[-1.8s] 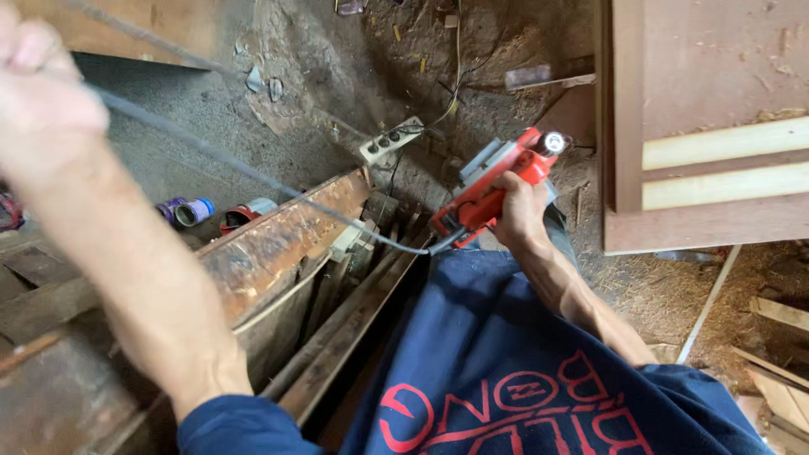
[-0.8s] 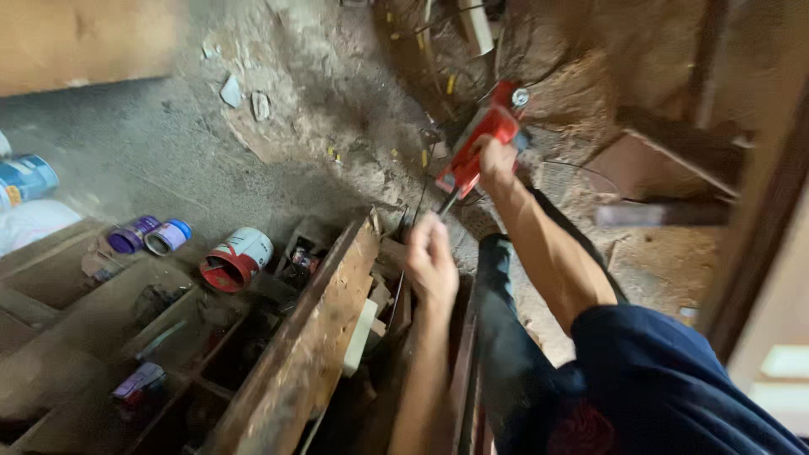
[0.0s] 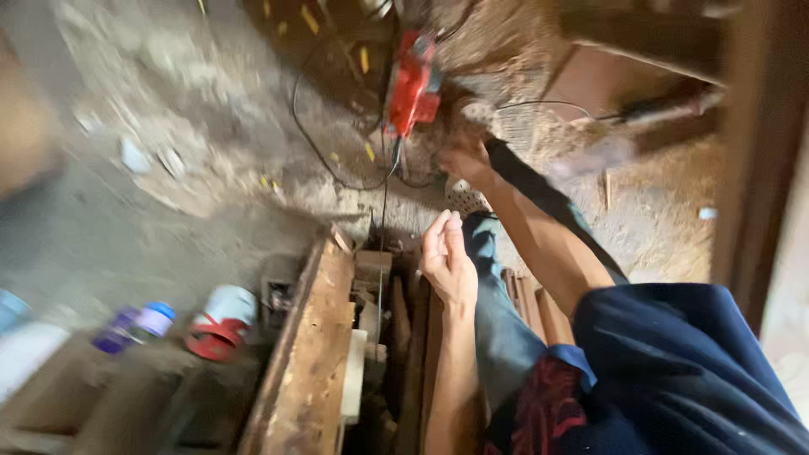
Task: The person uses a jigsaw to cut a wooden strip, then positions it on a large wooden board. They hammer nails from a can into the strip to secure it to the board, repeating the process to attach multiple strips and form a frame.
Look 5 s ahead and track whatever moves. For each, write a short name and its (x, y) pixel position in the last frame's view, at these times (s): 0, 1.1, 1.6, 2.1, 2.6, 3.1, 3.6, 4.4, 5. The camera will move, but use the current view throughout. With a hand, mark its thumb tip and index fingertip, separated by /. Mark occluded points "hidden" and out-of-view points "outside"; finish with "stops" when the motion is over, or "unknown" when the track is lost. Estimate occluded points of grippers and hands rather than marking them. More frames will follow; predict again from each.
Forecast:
long white wooden strip: (782, 257) (782, 257) (782, 257) outside outside outside outside hidden hidden
left hand: (453, 223)/(450, 212) outside (759, 160)/(770, 134) outside/(808, 198) outside outside outside outside (687, 296)/(628, 325)
right hand: (452, 130)/(433, 138) (804, 323)/(796, 313) (765, 218)/(776, 215) outside outside outside outside unknown

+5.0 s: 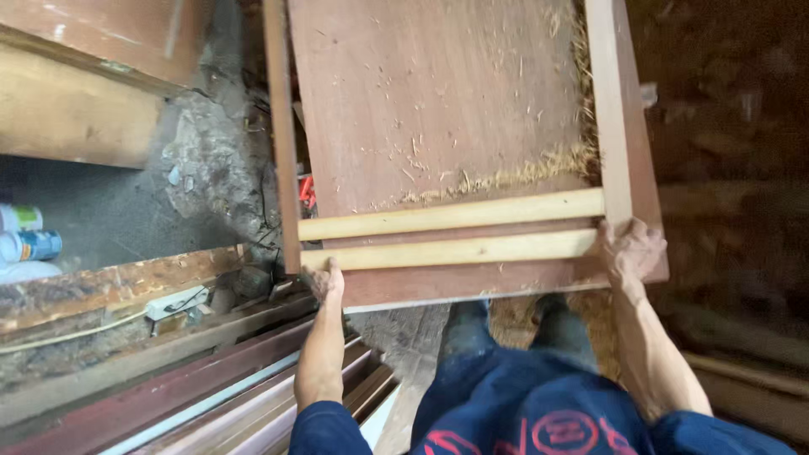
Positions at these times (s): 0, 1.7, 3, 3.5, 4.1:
large wooden frame: (449, 120) (492, 236) (524, 114) stops
left hand: (336, 256)/(305, 268) (343, 283)/(311, 283) (374, 399)/(372, 397) (396, 404)/(404, 399) (244, 335)/(272, 337)

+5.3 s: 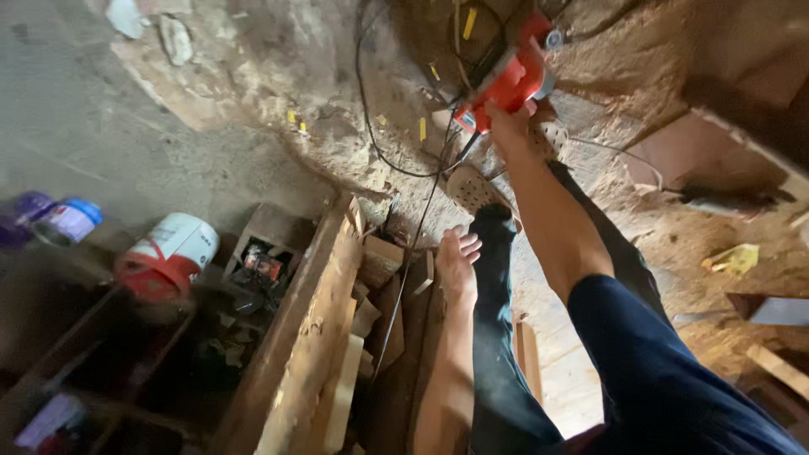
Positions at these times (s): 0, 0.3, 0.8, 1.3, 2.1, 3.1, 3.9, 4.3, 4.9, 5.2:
red electric planer: (508, 78) (523, 101) (644, 452) hidden hidden hidden hidden hidden hidden hidden
white power strip: hidden hidden outside (707, 53) hidden hidden hidden hidden hidden hidden
left hand: (447, 237)/(463, 232) (442, 261)/(456, 262) (398, 322)/(413, 332) unknown
right hand: (495, 95)/(493, 94) (527, 88)/(528, 84) outside unknown

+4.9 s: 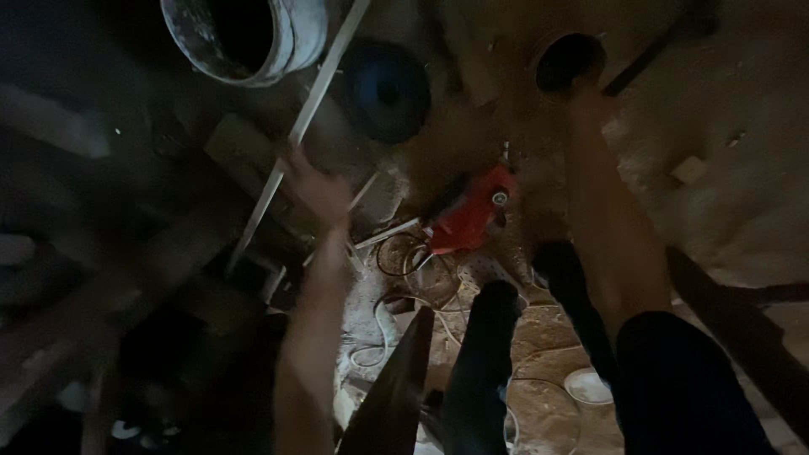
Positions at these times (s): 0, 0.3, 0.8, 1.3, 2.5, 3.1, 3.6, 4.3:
short pale wooden strip: (297, 136) (312, 165) stops
claw hammer: (651, 51) (621, 83) (585, 359) outside outside stops
red and white can of nails: (570, 66) (559, 116) (513, 430) outside outside outside stops
left hand: (334, 157)/(300, 138) (445, 233)/(438, 214) (458, 416)/(470, 370) unknown
right hand: (587, 80)/(604, 88) (572, 132)/(589, 139) outside outside outside outside outside outside

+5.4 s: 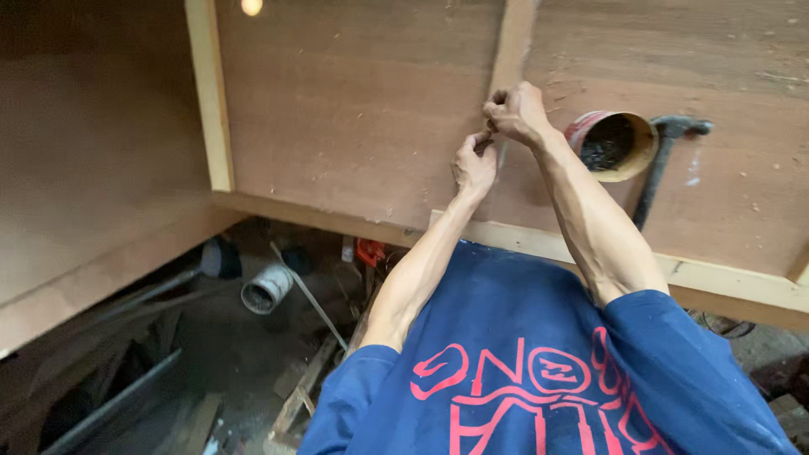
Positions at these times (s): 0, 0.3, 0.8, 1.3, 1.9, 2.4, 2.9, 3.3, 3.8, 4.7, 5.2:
claw hammer: (657, 167) (657, 167) (657, 167) (657, 167) (709, 101) outside outside outside outside outside outside
left hand: (491, 145)/(487, 134) (469, 152)/(465, 143) (477, 138)/(475, 127) (513, 134)/(515, 131) (524, 17)/(522, 15) outside outside outside outside outside outside
right hand: (491, 106)/(491, 109) (472, 103)/(472, 107) (483, 125)/(483, 126) (620, 178)/(623, 174) (696, 99)/(700, 100) unknown

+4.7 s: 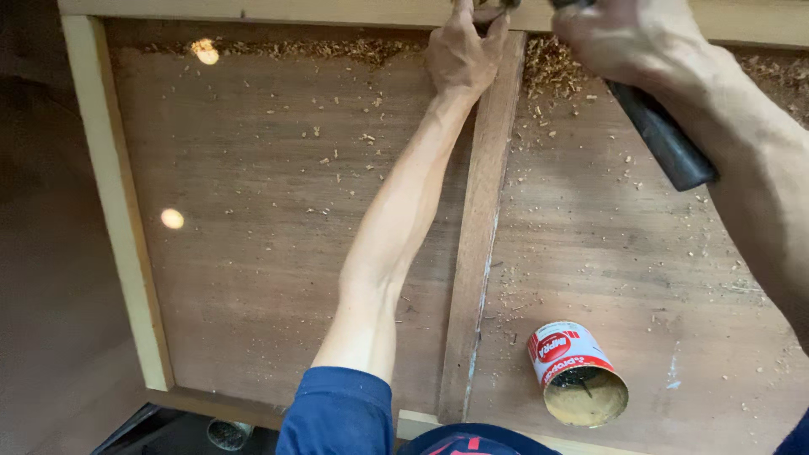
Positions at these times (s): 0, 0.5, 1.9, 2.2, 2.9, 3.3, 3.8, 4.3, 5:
claw hammer: (632, 95) (645, 95) (638, 115) (624, 122) (571, 107) (583, 87) (552, 105) (566, 415) outside
left hand: (501, 15)/(473, 1) (507, 4)/outside (526, 104)/(480, 78) (524, 108)/(477, 82) (522, 101)/(479, 75) (523, 102)/(478, 76) (524, 115)/(478, 89) (392, 260)/(379, 245) (401, 265)/(397, 264)
right hand: (572, 16)/(571, 19) (564, 13)/(570, 23) (569, 22)/(567, 20) (573, 25)/(567, 20) (561, 53)/(555, 16) (574, 46)/(577, 10) (542, 94)/(540, 42) (544, 430)/(557, 394) outside

